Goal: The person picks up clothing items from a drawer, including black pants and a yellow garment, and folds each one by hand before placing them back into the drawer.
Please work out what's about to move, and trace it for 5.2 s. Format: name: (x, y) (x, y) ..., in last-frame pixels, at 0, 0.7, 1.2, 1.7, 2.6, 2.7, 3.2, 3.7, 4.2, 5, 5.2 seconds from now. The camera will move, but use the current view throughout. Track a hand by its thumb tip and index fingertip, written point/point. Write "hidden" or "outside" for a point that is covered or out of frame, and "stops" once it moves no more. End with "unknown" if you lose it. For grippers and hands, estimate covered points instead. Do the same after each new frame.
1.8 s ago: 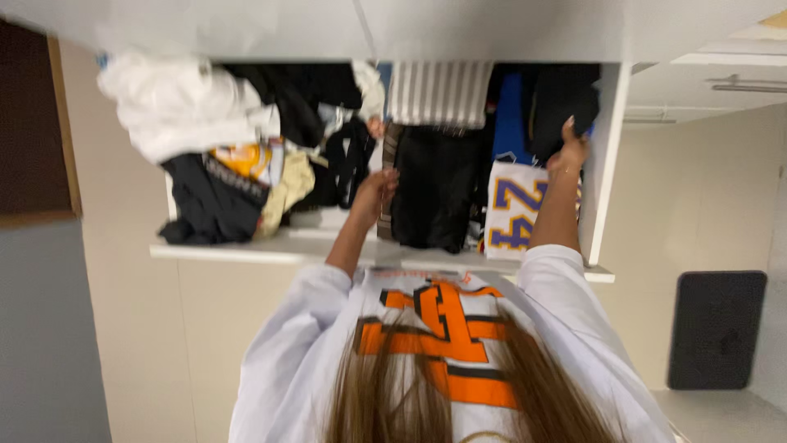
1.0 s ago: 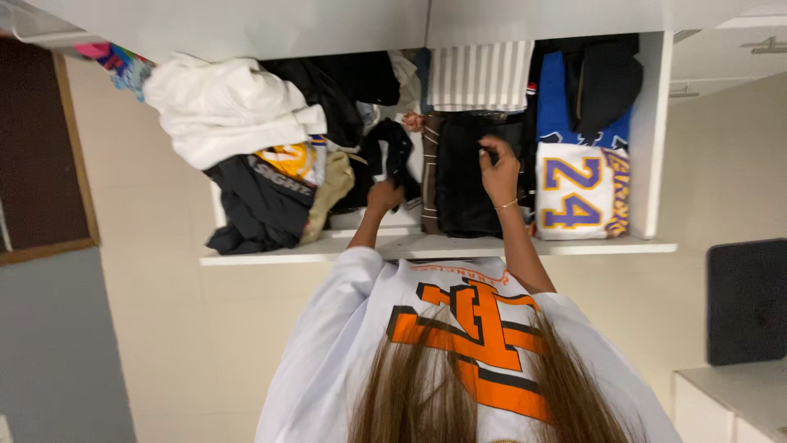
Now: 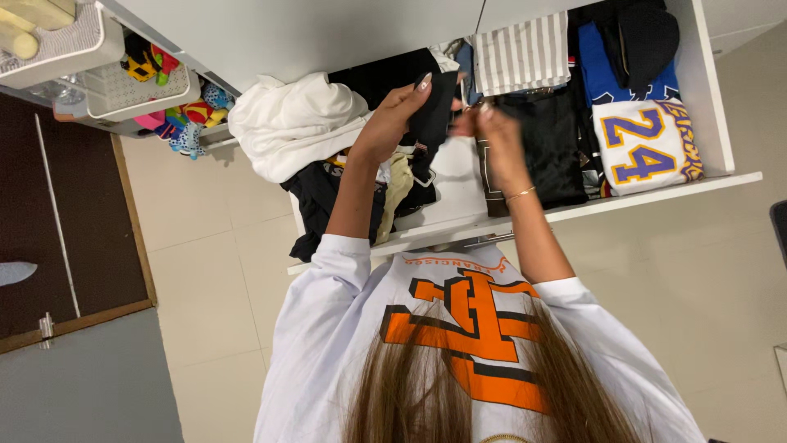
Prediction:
black belt with metal buckle: (433, 113) (462, 117) (447, 106) (440, 88) (418, 88) (416, 84) (430, 111) (450, 90) stops
left hand: (429, 84)/(449, 93) (464, 141)/(468, 133) (456, 102)/(453, 93) (445, 68)/(431, 38) (404, 13)/(396, 21) (410, 24)/(388, 43) (452, 63)/(432, 61) (447, 50)/(441, 34) (458, 50)/(451, 5) (433, 26)/(435, 9) (421, 16)/(426, 11)
right hand: (482, 117)/(469, 129) (468, 75)/(477, 87) (460, 102)/(460, 78) (452, 108)/(470, 86) (422, 167)/(421, 165) (424, 160)/(431, 137) (428, 91)/(433, 96) (437, 123)/(418, 121) (441, 142)/(433, 136) (453, 128)/(437, 136) (442, 136)/(429, 142)

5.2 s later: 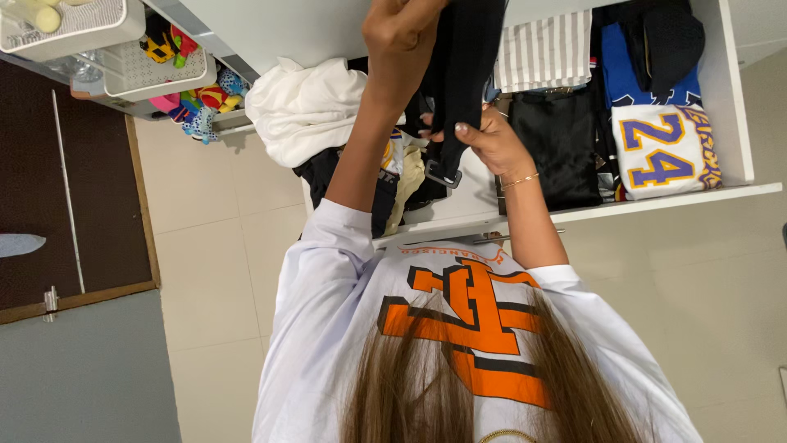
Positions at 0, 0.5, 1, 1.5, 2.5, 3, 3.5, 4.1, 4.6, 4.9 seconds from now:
black belt with metal buckle: (465, 80) (454, 81) (440, 87) (419, 97) (493, 127) (455, 117) (455, 117) (469, 108) (455, 89) (482, 129)
left hand: (442, 1)/outside (445, 12)/(446, 8) (415, 18)/(415, 11) outside (470, 132)/(498, 80) (452, 70)/(474, 36) (459, 87)/(481, 42) (410, 79)/(445, 65) (450, 79)/(457, 66) (473, 159)/(472, 127)
right hand: (455, 127)/(441, 133) (444, 134)/(431, 133) (440, 141)/(433, 136) (446, 156)/(443, 145) (491, 114)/(492, 106) (449, 151)/(447, 134) (454, 145)/(474, 135) (467, 126)/(471, 117) (462, 132)/(482, 123) (514, 114)/(462, 125)

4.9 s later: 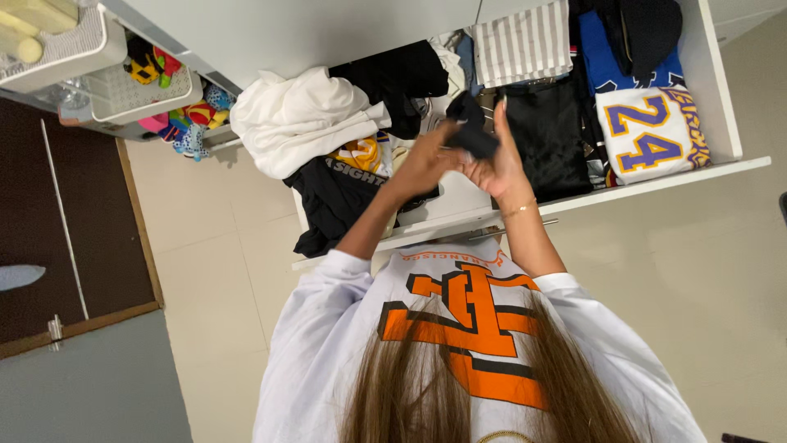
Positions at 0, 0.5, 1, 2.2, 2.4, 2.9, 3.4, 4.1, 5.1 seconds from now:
black belt with metal buckle: (471, 128) (477, 132) (488, 124) (770, 29) outside (753, 27) (695, 53) (615, 114) (615, 114)
pale yellow shorts: (398, 166) (398, 166) (398, 166) hidden hidden hidden hidden (390, 182) (347, 161)
left hand: (464, 158)/(462, 126) (468, 166)/(455, 152) (467, 129)/(453, 131) (664, 75)/(642, 68) (668, 70)/(643, 65) (633, 87)/(618, 82) (484, 136)/(484, 131) (410, 194)/(399, 171) (360, 125)/(336, 124)
right hand: (502, 110)/(451, 125) (474, 124)/(479, 107) (492, 129)/(471, 112) (696, 83)/(722, 80) (698, 72)/(720, 67) (646, 104)/(663, 72) (616, 102)/(631, 70) (414, 200)/(409, 162) (456, 111)/(458, 89)

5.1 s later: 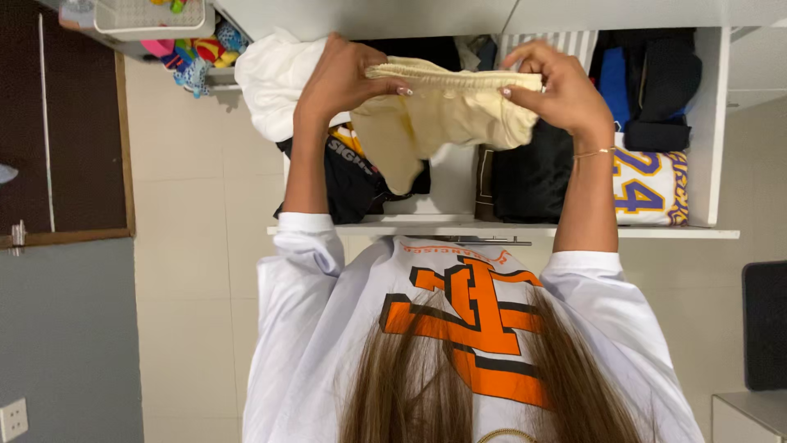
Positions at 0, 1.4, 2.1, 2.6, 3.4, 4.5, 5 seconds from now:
pale yellow shorts: (437, 113) (438, 115) (493, 129) (472, 128) (429, 119) (466, 114) (557, 127)
left hand: (405, 90)/(378, 85) (449, 84)/(436, 42) (475, 147)/(471, 132) (511, 86)/(512, 93) (416, 61)/(421, 67) (386, 85)/(383, 50) (491, 82)/(500, 54)
right hand: (506, 97)/(515, 75) (454, 121)/(459, 87) (520, 83)/(531, 71) (484, 143)/(478, 142) (493, 108)/(481, 105) (559, 131)/(578, 128) (652, 136)/(656, 120)

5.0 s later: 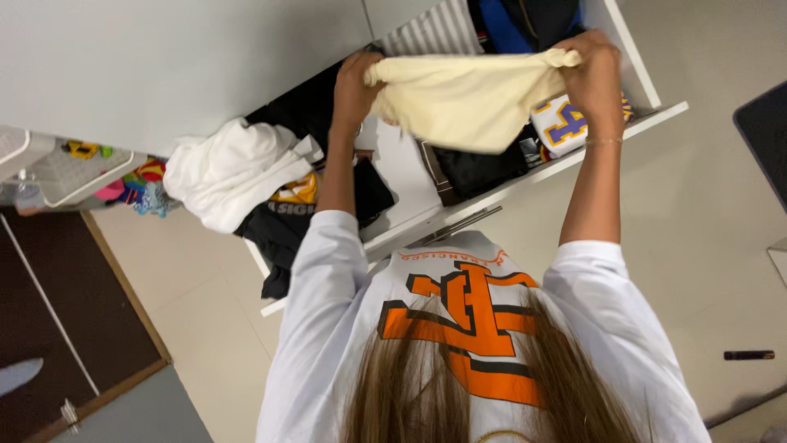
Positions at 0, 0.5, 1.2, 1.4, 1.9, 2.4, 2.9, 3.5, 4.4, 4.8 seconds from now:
pale yellow shorts: (467, 98) (476, 100) (472, 93) (471, 98) (471, 103) (482, 95) (509, 90) (505, 84) (481, 103) (465, 159)
left hand: (390, 87)/(383, 60) (406, 124)/(412, 116) (483, 146)/(483, 133) (482, 133)/(473, 129) (414, 125)/(408, 137) (442, 118)/(423, 111) (497, 133)/(497, 126) (491, 109)/(494, 112) (464, 111)/(468, 110) (439, 135)/(443, 142)
right hand: (555, 66)/(550, 51) (531, 156)/(519, 149) (515, 141)/(518, 124) (517, 117)/(523, 107) (515, 118)/(536, 107) (491, 126)/(489, 131) (525, 112)/(538, 107) (492, 153)/(511, 103) (508, 163)/(503, 147) (498, 110)/(502, 105)

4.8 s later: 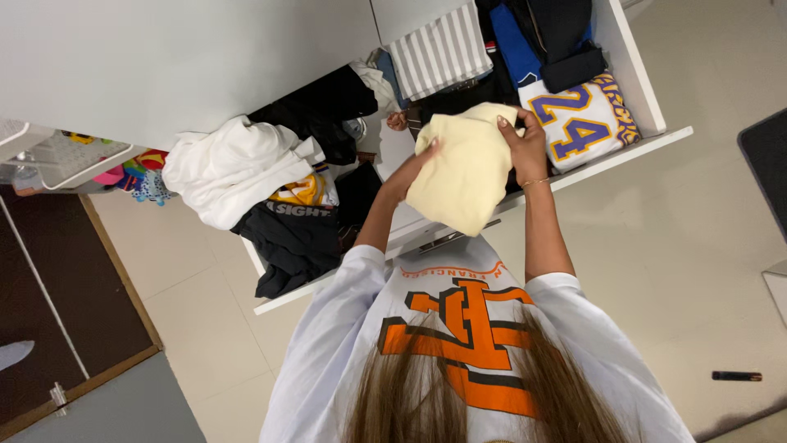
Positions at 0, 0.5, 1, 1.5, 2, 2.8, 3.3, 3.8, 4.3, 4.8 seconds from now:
pale yellow shorts: (462, 166) (451, 149) (474, 131) (473, 129) (481, 117) (483, 121) (483, 127) (491, 125) (494, 118) (503, 119)
left hand: (437, 141)/(442, 147) (428, 130)/(433, 135) (463, 99)/(465, 88) (452, 169)/(445, 177) (459, 143)/(450, 149) (459, 138)/(455, 159) (462, 138)/(459, 159) (474, 149)/(478, 152) (487, 128)/(479, 127) (483, 106)/(490, 95)
right hand: (498, 119)/(503, 114) (497, 135)/(502, 122) (527, 129)/(532, 123) (518, 128)/(522, 122) (519, 104)/(520, 106) (522, 101)/(524, 87) (498, 128)/(498, 99) (498, 132)/(494, 108) (502, 128)/(499, 103) (521, 102)/(505, 82)

